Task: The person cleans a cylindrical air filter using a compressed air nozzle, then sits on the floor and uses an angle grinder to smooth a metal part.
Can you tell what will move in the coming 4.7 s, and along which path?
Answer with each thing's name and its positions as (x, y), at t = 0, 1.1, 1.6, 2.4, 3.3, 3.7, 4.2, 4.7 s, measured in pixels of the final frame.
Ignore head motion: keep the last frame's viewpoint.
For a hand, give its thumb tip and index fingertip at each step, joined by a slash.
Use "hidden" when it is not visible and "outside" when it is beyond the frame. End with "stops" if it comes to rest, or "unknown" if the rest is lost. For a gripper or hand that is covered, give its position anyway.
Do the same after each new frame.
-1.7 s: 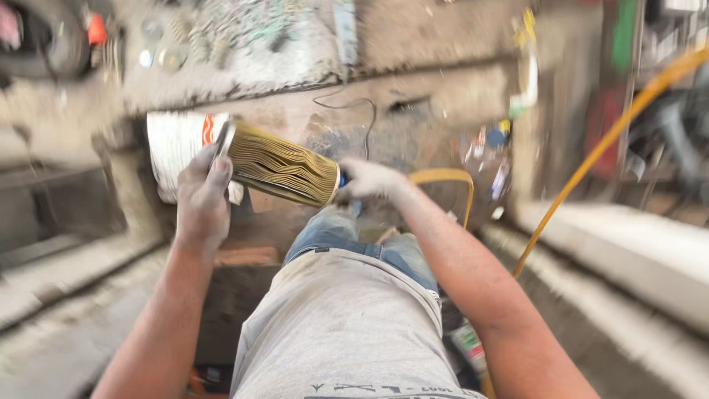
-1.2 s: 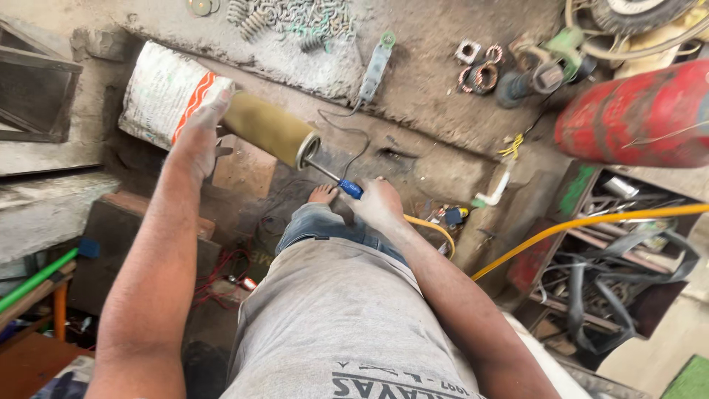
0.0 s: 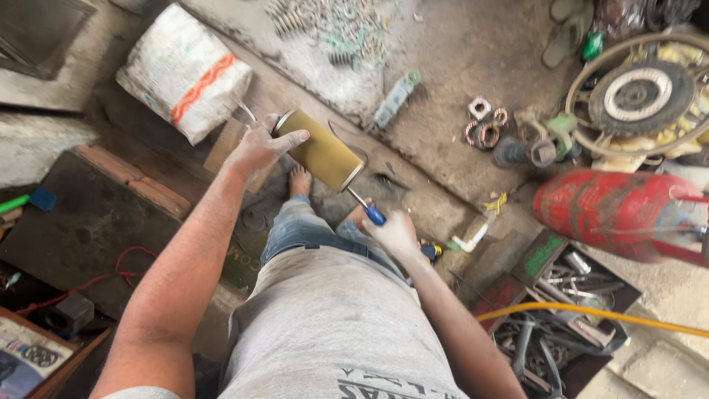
yellow pleated cylindrical air filter: (319, 151) (298, 121) (294, 111) (298, 127) (287, 124) (306, 140) (286, 119) (308, 150)
blue compressed air nozzle with yellow hose: (373, 214) (348, 186) (356, 195) (352, 200) stops
left hand: (307, 133)/(295, 123) (274, 110)/(273, 96) (275, 97)/(271, 89) (277, 109)/(281, 96) (266, 104)/(270, 95) (280, 120)/(285, 109) (269, 92)/(272, 81) (285, 124)/(289, 115)
right hand: (364, 223)/(375, 219) (341, 191)/(352, 185) (349, 203)/(357, 195) (350, 203)/(355, 195) (344, 208)/(349, 204) (348, 199)/(351, 194) (344, 211)/(350, 202) (342, 200)/(344, 201)

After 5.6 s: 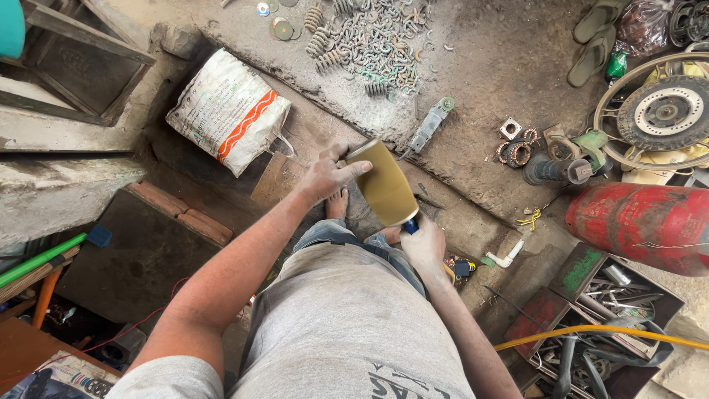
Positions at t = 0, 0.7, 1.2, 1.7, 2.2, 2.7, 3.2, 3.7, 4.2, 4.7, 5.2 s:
yellow pleated cylindrical air filter: (382, 183) (377, 178) (360, 155) (343, 151) (342, 147) (367, 163) (368, 177) (350, 162) (369, 168) (370, 164) (384, 170)
blue compressed air nozzle with yellow hose: (410, 226) (407, 224) (406, 230) (404, 231) (404, 229) (400, 216) (392, 223) (418, 235) (408, 243) (427, 228) (452, 222)
left hand: (368, 166)/(363, 151) (362, 158)/(354, 150) (346, 133)/(342, 132) (318, 113)/(314, 130) (312, 111)/(310, 134) (340, 132)/(338, 146) (355, 139)/(339, 138) (379, 139)/(355, 106) (389, 143)/(390, 129) (384, 133)/(392, 133) (399, 148)/(403, 138)
right hand: (407, 227)/(407, 222) (405, 227)/(406, 219) (402, 236)/(406, 233) (399, 235)/(398, 230) (400, 233)/(402, 225) (398, 216)/(400, 215) (382, 226)/(388, 224) (419, 214)/(428, 224) (410, 226)/(414, 223) (431, 210)/(436, 211) (428, 232)/(432, 225)

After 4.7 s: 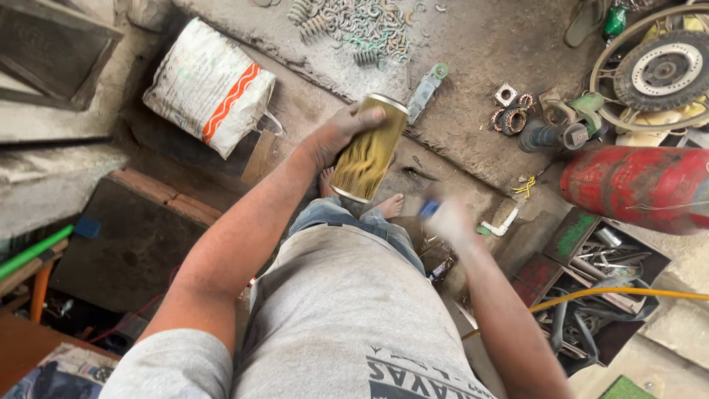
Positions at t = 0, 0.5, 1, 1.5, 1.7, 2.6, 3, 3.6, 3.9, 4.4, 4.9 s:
yellow pleated cylindrical air filter: (369, 149) (383, 155) (420, 170) (469, 189) (480, 201) (504, 214) (516, 213) (535, 215) (535, 212) (533, 217) (544, 210)
blue compressed air nozzle with yellow hose: (429, 208) (454, 201) (478, 219) (494, 235) (473, 257) (441, 258) (428, 243) (448, 263) (455, 270) (459, 270) (457, 249)
left hand: (383, 116)/(390, 114) (399, 131)/(402, 119) (440, 162)/(441, 136) (495, 184)/(494, 163) (502, 194)/(501, 182) (532, 211)/(516, 213) (547, 212)/(526, 213) (557, 210)/(541, 212) (559, 208)/(540, 215) (566, 210)/(543, 221) (599, 202)/(554, 216)
right hand: (433, 190)/(437, 191) (429, 212)/(434, 205) (449, 220)/(459, 215) (482, 224)/(486, 225) (472, 250)/(478, 250) (425, 250)/(433, 249) (426, 253)/(430, 254) (437, 257)/(444, 258) (442, 257)/(451, 258) (450, 255)/(455, 258) (442, 249)/(452, 248)

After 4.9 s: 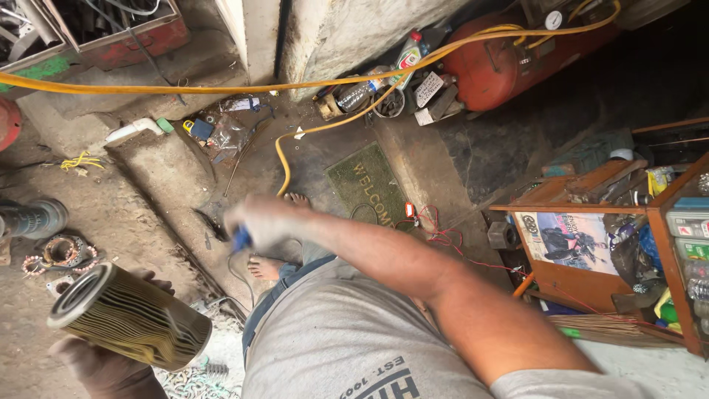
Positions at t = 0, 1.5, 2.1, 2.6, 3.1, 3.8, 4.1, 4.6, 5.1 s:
yellow pleated cylindrical air filter: (132, 317) (153, 307) (110, 349) (120, 339) (125, 333) (178, 308) (146, 321) (124, 346) (148, 310)
blue compressed air nozzle with yellow hose: (240, 239) (275, 242) (252, 285) (235, 272) (238, 272) (253, 265) (248, 271) (244, 271) (233, 245)
left hand: (58, 349)/(110, 280) (98, 302)/(80, 296) (83, 375)/(44, 356) (59, 384)/(92, 365) (88, 367)/(100, 355) (162, 342)/(147, 320) (128, 344)/(118, 338) (78, 373)/(89, 368) (100, 347)/(120, 345)
right hand: (257, 249)/(246, 243) (269, 247)/(263, 243) (259, 299)/(271, 295) (243, 274)/(238, 267) (244, 277)/(244, 269) (252, 278)/(252, 269) (252, 280)/(251, 271) (248, 279)/(244, 273) (241, 256)/(233, 242)

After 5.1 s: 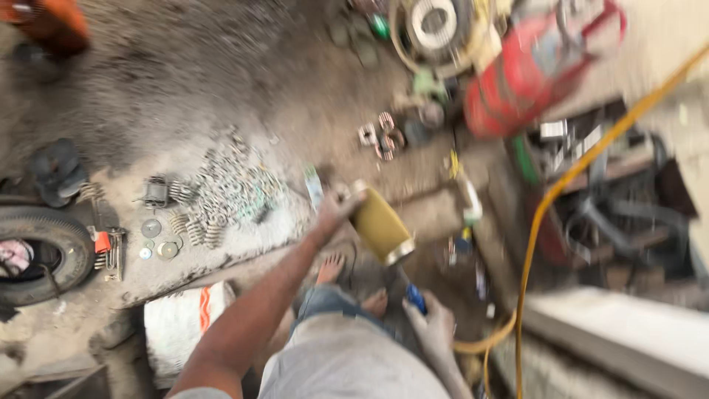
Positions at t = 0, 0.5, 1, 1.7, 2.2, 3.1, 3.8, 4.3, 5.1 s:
yellow pleated cylindrical air filter: (380, 224) (387, 259) (382, 243) (375, 251) (409, 287) (393, 256) (371, 209) (361, 227) (359, 240)
blue compressed air nozzle with yellow hose: (414, 296) (412, 303) (422, 323) (427, 333) (430, 334) (415, 305) (394, 289) (386, 288) (384, 295)
left hand: (367, 193)/(356, 198) (375, 236)/(366, 233) (370, 219)/(360, 218) (354, 219)/(350, 231) (395, 274)/(392, 258) (379, 244)/(377, 226) (365, 192)/(357, 188) (355, 206)/(354, 202) (353, 207)/(351, 215)
right hand: (406, 302)/(415, 295) (405, 315)/(401, 309) (419, 339)/(413, 327) (422, 348)/(415, 334) (422, 342)/(420, 339) (401, 306)/(405, 310) (381, 298)/(384, 288) (375, 296)/(378, 288) (373, 301)/(376, 292)

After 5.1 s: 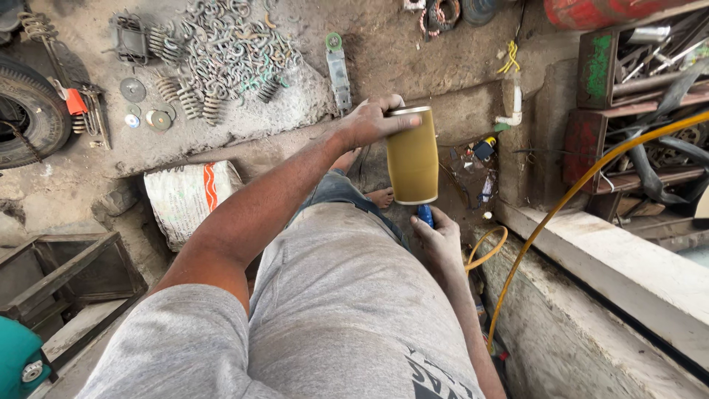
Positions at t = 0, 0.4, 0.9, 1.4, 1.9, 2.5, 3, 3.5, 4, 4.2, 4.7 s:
yellow pleated cylindrical air filter: (412, 155) (418, 122) (417, 132) (420, 162) (421, 112) (428, 153) (450, 143) (475, 154) (460, 148) (456, 148) (464, 162)
blue compressed air nozzle with yellow hose: (424, 215) (429, 210) (427, 215) (427, 220) (434, 216) (434, 212) (513, 206) (518, 205) (500, 213) (471, 218) (467, 227)
left hand: (416, 115)/(403, 121) (414, 75)/(403, 84) (418, 91)/(406, 93) (425, 123)/(420, 119) (416, 74)/(402, 78) (437, 123)/(411, 107) (486, 132)/(476, 88) (502, 131)/(513, 109) (491, 134)/(496, 112) (472, 140)/(485, 114) (485, 146)/(502, 128)
right hand: (413, 220)/(415, 209) (415, 220)/(417, 210) (414, 223)/(415, 216) (415, 222)/(416, 211) (419, 223)/(421, 214) (420, 216)/(425, 208) (498, 212)/(496, 210) (491, 210)/(498, 209) (478, 212)/(485, 213) (466, 215)/(475, 214) (468, 227)/(471, 220)

